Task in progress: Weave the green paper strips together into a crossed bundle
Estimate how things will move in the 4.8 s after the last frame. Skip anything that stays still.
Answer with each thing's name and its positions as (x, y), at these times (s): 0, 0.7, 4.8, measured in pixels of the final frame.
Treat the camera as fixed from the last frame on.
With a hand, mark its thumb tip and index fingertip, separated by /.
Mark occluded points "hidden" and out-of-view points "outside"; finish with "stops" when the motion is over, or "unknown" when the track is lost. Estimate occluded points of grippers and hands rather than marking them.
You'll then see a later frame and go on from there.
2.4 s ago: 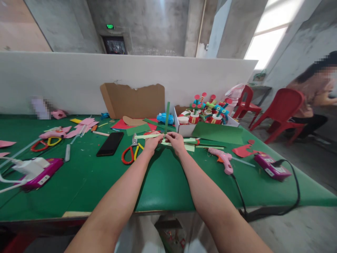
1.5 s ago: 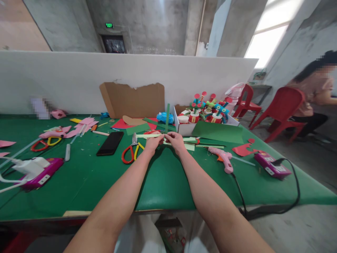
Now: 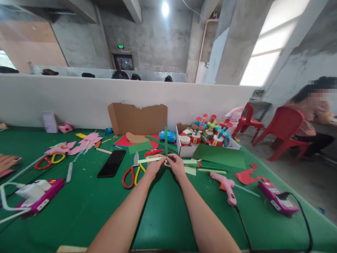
woven light and dark green paper strips: (166, 157) (165, 157) (173, 155)
right hand: (166, 157)/(167, 157) (165, 158)/(167, 157) (172, 153)/(174, 154)

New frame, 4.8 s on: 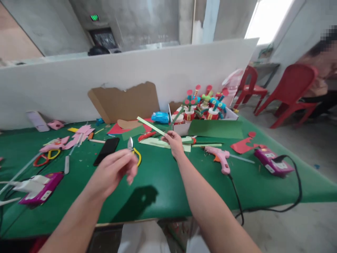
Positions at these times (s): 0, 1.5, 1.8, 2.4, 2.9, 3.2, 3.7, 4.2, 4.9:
woven light and dark green paper strips: (166, 135) (163, 138) (162, 138) (161, 138) stops
right hand: (164, 133)/(167, 134) (162, 137)/(164, 137) (162, 137)/(165, 137) (161, 136)/(163, 137) (160, 135)/(161, 136) stops

